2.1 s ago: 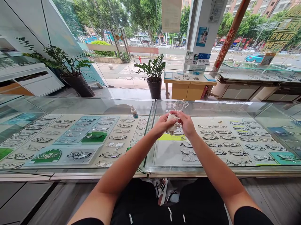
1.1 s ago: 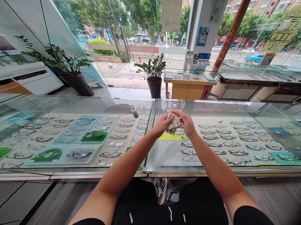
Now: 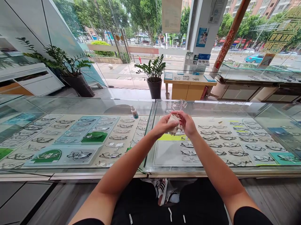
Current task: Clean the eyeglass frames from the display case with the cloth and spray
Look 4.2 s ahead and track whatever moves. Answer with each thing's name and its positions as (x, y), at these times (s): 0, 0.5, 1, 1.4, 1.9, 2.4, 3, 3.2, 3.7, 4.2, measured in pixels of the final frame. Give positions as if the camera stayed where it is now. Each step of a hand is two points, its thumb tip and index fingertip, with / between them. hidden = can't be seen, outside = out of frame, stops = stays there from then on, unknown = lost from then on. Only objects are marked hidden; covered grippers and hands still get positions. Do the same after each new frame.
clear-framed eyeglasses: (176, 109) (176, 109) (176, 109) (177, 110) (176, 110) (176, 110) (176, 110) (176, 111) (175, 110) (186, 108)
off-white cleaning cloth: (173, 124) (173, 123) (173, 125) (172, 123) (172, 124) (173, 124) (173, 126) (173, 127) (172, 126) (159, 125)
left hand: (179, 122)/(179, 118) (178, 120)/(178, 119) (176, 117)/(177, 119) (178, 118)/(178, 117) (179, 122)/(179, 118) (178, 120)/(178, 118) (178, 121)/(178, 120) (175, 118)/(176, 122) (176, 117)/(177, 122) (164, 107)/(165, 115)
right hand: (180, 111)/(172, 114) (179, 112)/(172, 112) (177, 113)/(172, 114) (176, 114)/(172, 115) (177, 113)/(173, 114) (177, 113)/(173, 115) (177, 113)/(172, 114) (177, 114)/(173, 115) (175, 114)/(171, 115) (188, 108)/(183, 110)

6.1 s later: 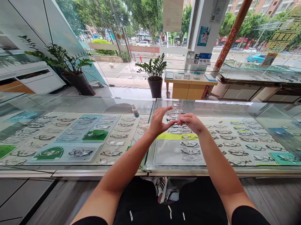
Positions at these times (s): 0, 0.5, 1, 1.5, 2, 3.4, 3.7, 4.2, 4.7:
clear-framed eyeglasses: (177, 114) (176, 115) (175, 116) (169, 107) (171, 108) (181, 76) (186, 79) (184, 84) (182, 86)
left hand: (178, 122)/(173, 107) (178, 123)/(173, 110) (176, 121)/(171, 110) (166, 110)/(159, 105) (168, 110)/(157, 107) (180, 84)/(158, 70) (181, 90)/(160, 75) (180, 93)/(160, 85) (180, 93)/(159, 85)
right hand: (180, 119)/(178, 124) (181, 120)/(179, 126) (180, 118)/(177, 123) (189, 114)/(186, 108) (177, 115)/(185, 106) (188, 88)/(200, 69) (191, 92)/(207, 70) (190, 94)/(201, 83) (189, 94)/(196, 87)

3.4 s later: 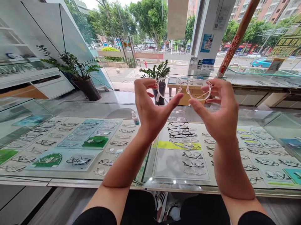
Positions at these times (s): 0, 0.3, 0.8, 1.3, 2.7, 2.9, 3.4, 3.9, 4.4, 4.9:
clear-framed eyeglasses: (183, 89) (188, 93) (187, 97) (184, 99) (187, 98) (187, 98) (186, 99) (188, 98) (190, 96) (191, 97)
left hand: (182, 97)/(158, 82) (184, 105)/(160, 88) (182, 106)/(161, 98) (182, 106)/(159, 98) (184, 108)/(163, 101) (184, 109)/(162, 100) (184, 108)/(164, 96) (184, 108)/(165, 95) (185, 108)/(166, 96) (187, 109)/(168, 100)
right hand: (191, 102)/(205, 81) (195, 107)/(213, 83) (193, 109)/(206, 95) (193, 108)/(200, 99) (194, 108)/(206, 93) (194, 108)/(206, 92) (194, 108)/(203, 94) (193, 108)/(205, 93) (197, 107)/(209, 89) (198, 107)/(210, 90)

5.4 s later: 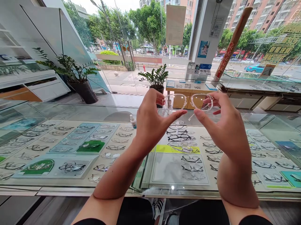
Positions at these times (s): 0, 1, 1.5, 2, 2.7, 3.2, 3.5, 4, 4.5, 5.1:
clear-framed eyeglasses: (189, 101) (194, 100) (196, 108) (191, 108) (195, 101) (183, 101) (180, 97) (176, 105) (182, 110) (182, 120)
left hand: (185, 112)/(166, 100) (187, 111)/(161, 89) (191, 119)/(178, 91) (192, 122)/(185, 94) (185, 111)/(182, 107) (188, 109)/(185, 112) (182, 106)/(181, 108) (171, 110)/(170, 112) (174, 112)/(173, 113) (175, 117)/(175, 117)
right hand: (195, 111)/(205, 96) (231, 99)/(211, 94) (205, 109)/(200, 107) (198, 114)/(196, 117) (201, 108)/(197, 111) (189, 111)/(182, 108) (188, 108)/(183, 107) (198, 110)/(204, 118) (199, 111)/(202, 119) (198, 111)/(201, 118)

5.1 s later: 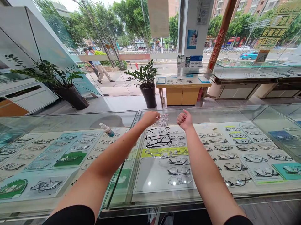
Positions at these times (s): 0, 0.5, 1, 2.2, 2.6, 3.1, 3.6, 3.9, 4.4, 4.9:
clear-framed eyeglasses: (163, 116) (162, 114) (153, 118) (151, 130) (151, 131) (152, 130) (149, 127) (153, 127) (151, 128) (153, 120)
left hand: (158, 119)/(159, 119) (159, 113)/(159, 114) (152, 119)/(152, 122) (146, 137)/(150, 136) (148, 139)/(152, 139) (146, 137)/(150, 139) (144, 135)/(147, 136) (147, 136)/(147, 140) (149, 138)/(150, 139) (138, 132)/(142, 133)
right hand: (182, 110)/(186, 118) (182, 110)/(186, 117) (181, 110)/(186, 118) (147, 142)/(154, 142) (152, 142)/(156, 142) (156, 139)/(160, 140) (151, 136)/(155, 137) (164, 128)/(168, 125) (154, 134)/(157, 132) (162, 131)/(164, 133)

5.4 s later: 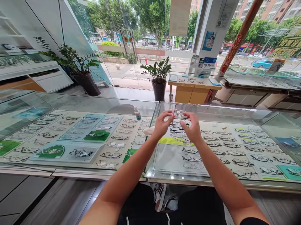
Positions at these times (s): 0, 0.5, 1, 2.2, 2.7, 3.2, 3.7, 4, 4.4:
small spray bottle: (138, 114) (138, 114) hidden (142, 111) (167, 116) (170, 117) (167, 120) (163, 119) (167, 121)
left hand: (175, 117)/(174, 118) (179, 120)/(180, 121) (148, 109)/(134, 98) (146, 108)/(144, 107) (173, 116)/(170, 110) (176, 118)/(173, 115) (168, 110)/(172, 118) (162, 108)/(165, 124) (168, 112)/(170, 123)
right hand: (181, 121)/(183, 115) (176, 122)/(175, 120) (180, 120)/(178, 116) (180, 119)/(179, 116) (180, 120)/(179, 116) (180, 120)/(178, 117) (182, 118)/(178, 122) (182, 119)/(178, 122) (178, 121)/(174, 126)

